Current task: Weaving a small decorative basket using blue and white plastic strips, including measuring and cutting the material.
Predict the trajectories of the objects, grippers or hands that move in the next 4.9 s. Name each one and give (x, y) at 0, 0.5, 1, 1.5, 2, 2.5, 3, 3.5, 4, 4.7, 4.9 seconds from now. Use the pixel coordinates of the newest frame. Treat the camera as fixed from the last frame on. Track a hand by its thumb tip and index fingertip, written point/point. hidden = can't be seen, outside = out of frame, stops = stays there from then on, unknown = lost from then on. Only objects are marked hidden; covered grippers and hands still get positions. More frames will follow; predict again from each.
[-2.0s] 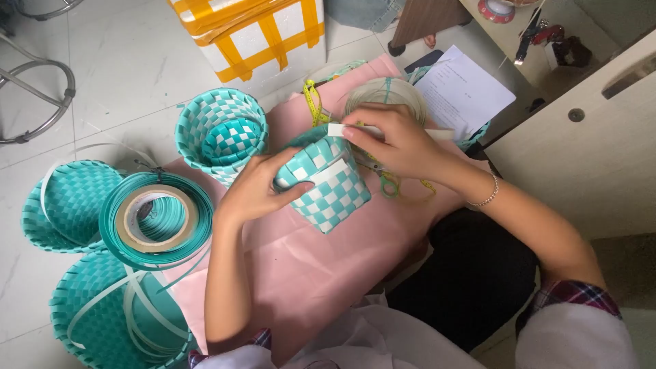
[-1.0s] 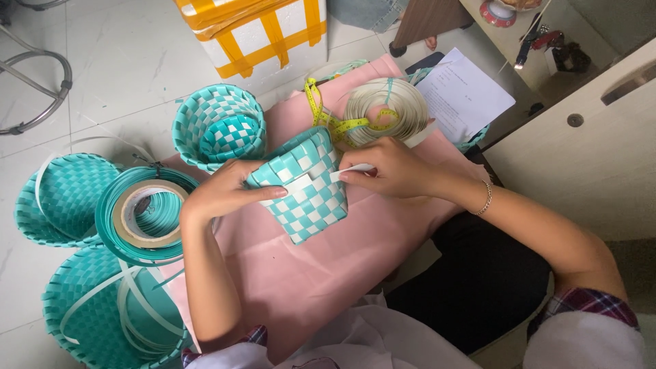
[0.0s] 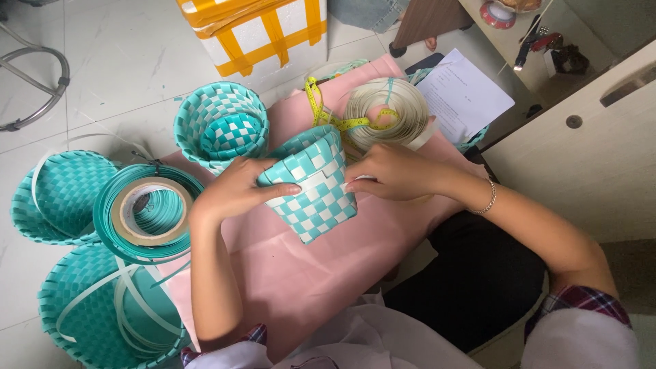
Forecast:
white plastic strip: (359, 179) (364, 185) (363, 184) (360, 189) (355, 177) (357, 181) (360, 179) (358, 184) (354, 182) (337, 180) (348, 176)
left hand: (294, 188)/(286, 185) (318, 188)/(287, 183) (313, 183)/(284, 180) (312, 184)/(285, 181) (305, 174)/(281, 175) (311, 173)/(285, 173) (315, 170)/(298, 156) (314, 170)/(299, 156) (306, 170)/(291, 159) (318, 168)/(301, 155) (319, 166)/(302, 153)
right hand: (347, 186)/(371, 190) (363, 193)/(381, 197) (365, 185)/(383, 190) (366, 189)/(381, 197) (362, 177)/(365, 189) (358, 180)/(362, 191) (370, 178)/(373, 189) (359, 189)/(372, 199) (363, 178)/(371, 193) (335, 182)/(342, 170) (333, 200)/(342, 185)

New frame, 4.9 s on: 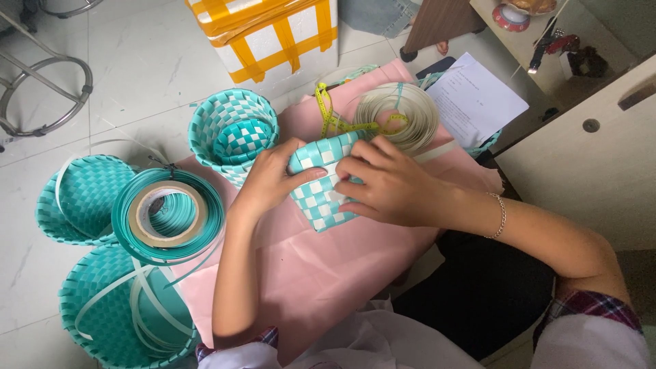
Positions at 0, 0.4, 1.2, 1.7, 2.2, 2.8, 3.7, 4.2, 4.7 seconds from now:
small teal and white checkered basket: (328, 182) (330, 181) (333, 171) stops
white plastic strip: (354, 180) (353, 179) (381, 176) (372, 150) (378, 148) (369, 154) (373, 138) stops
left hand: (325, 171)/(310, 158) (328, 171)/(310, 156) (330, 173)/(313, 158) (322, 159)/(300, 154) (326, 162)/(303, 155) (325, 159)/(303, 153) stops
right hand: (339, 204)/(348, 189) (344, 194)/(347, 188) (305, 250)/(317, 247) (341, 194)/(350, 199) (357, 165)/(367, 178) (343, 200)/(335, 214) (350, 164)/(363, 184) (350, 170)/(363, 186) (351, 173)/(361, 185)

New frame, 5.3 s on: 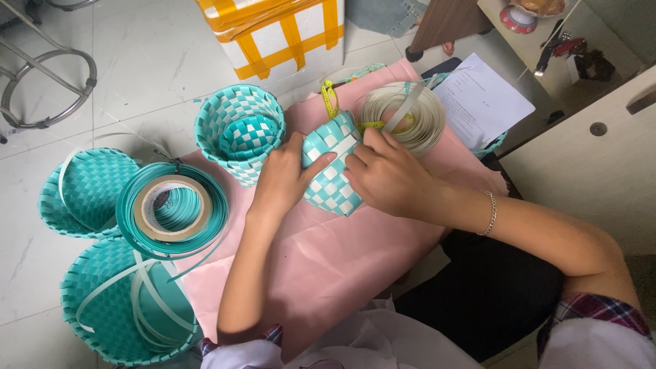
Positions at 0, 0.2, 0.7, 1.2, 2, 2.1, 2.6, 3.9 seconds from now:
white plastic strip: (390, 126) (390, 122) (392, 123) (390, 132) (385, 129) (387, 127) (376, 125) (358, 154)
right hand: (351, 163)/(367, 177) (351, 164)/(369, 180) (347, 162)/(369, 178) (346, 163)/(356, 179) (330, 178)/(325, 159) (333, 176)/(329, 161) (341, 166)/(344, 162) (327, 250)/(346, 231)

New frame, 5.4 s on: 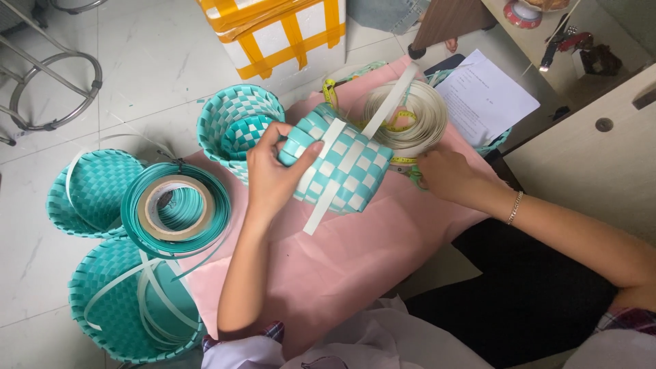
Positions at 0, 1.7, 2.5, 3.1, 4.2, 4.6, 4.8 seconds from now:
small teal and white checkered basket: (336, 161) (300, 172) (315, 159) (321, 160) (326, 159) stops
white plastic strip: (359, 147) (336, 135) stops
green-handled scissors: (413, 173) (422, 118) (380, 185) (381, 186) (385, 156) (401, 152) (406, 177)
yellow measuring tape: (395, 158) (354, 138) (368, 149) stops
left hand: (319, 144)/(298, 144) outside/(304, 328) (309, 181)/(296, 138) (320, 172)/(303, 135) (326, 170)/(313, 127) stops
right hand: (423, 184)/(429, 167) (446, 134)/(452, 123) (399, 187)/(403, 174) (399, 194)/(414, 183) (399, 172)/(405, 166) (419, 172)/(423, 166) (421, 184)/(435, 189)

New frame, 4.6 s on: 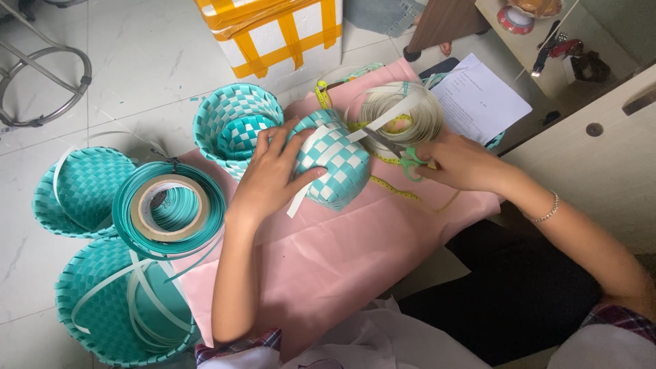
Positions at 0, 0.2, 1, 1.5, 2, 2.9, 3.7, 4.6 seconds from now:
small teal and white checkered basket: (329, 161) (330, 161) (337, 161) (347, 175) (348, 174) (346, 171) (364, 184) (370, 180)
white plastic strip: (353, 137) (353, 137) (353, 137) (405, 114) (321, 209) (323, 196) (338, 208) (322, 200)
green-handled scissors: (401, 155) (406, 180) (389, 183) stops
left hand: (324, 172)/(313, 132) (325, 170)/(314, 132) (335, 167)/(326, 128) (354, 187)/(354, 143) (335, 198)/(317, 202) (320, 200)/(294, 203) (322, 210)/(323, 211) (306, 202)/(302, 205)
right hand: (418, 174)/(422, 169) (421, 187)/(434, 192) (390, 183)/(399, 182) (370, 226)/(325, 146) (383, 225)/(335, 153) (374, 219)/(337, 156) (358, 164)/(363, 151) (356, 152)/(386, 158)

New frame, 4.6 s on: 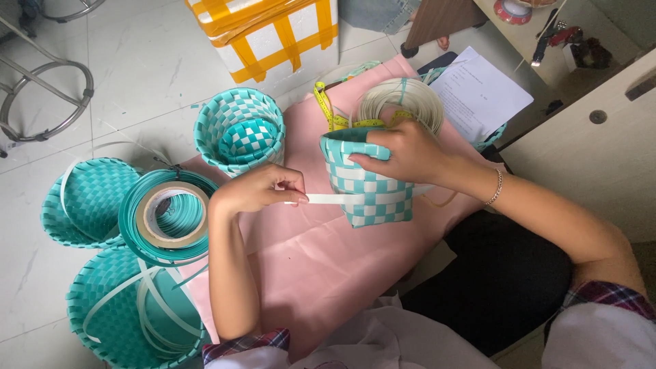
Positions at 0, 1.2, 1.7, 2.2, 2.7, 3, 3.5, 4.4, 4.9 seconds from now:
small teal and white checkered basket: (368, 177) (348, 141) (354, 172) (335, 167) (343, 104) (356, 90) (367, 79) (360, 82) (360, 83)
white plastic strip: (322, 199) (299, 165) (302, 162) (306, 175) (318, 162) (306, 144) (325, 150) (309, 145) (305, 146)
left hand: (306, 202)/(302, 205) (271, 123)/(286, 138) (270, 123)/(284, 130) (299, 150)/(308, 155) (309, 158)/(306, 161) (308, 137)/(298, 152) (324, 148)/(315, 159) (311, 138)/(308, 158) (317, 134)/(309, 150)
right hand: (354, 149)/(384, 154) (363, 178)/(394, 181) (345, 146)/(338, 150) (342, 155)/(329, 152) (364, 150)/(342, 116) (369, 153)/(354, 106) (371, 146)/(351, 101) (360, 154)/(349, 102) (360, 152)/(350, 105)

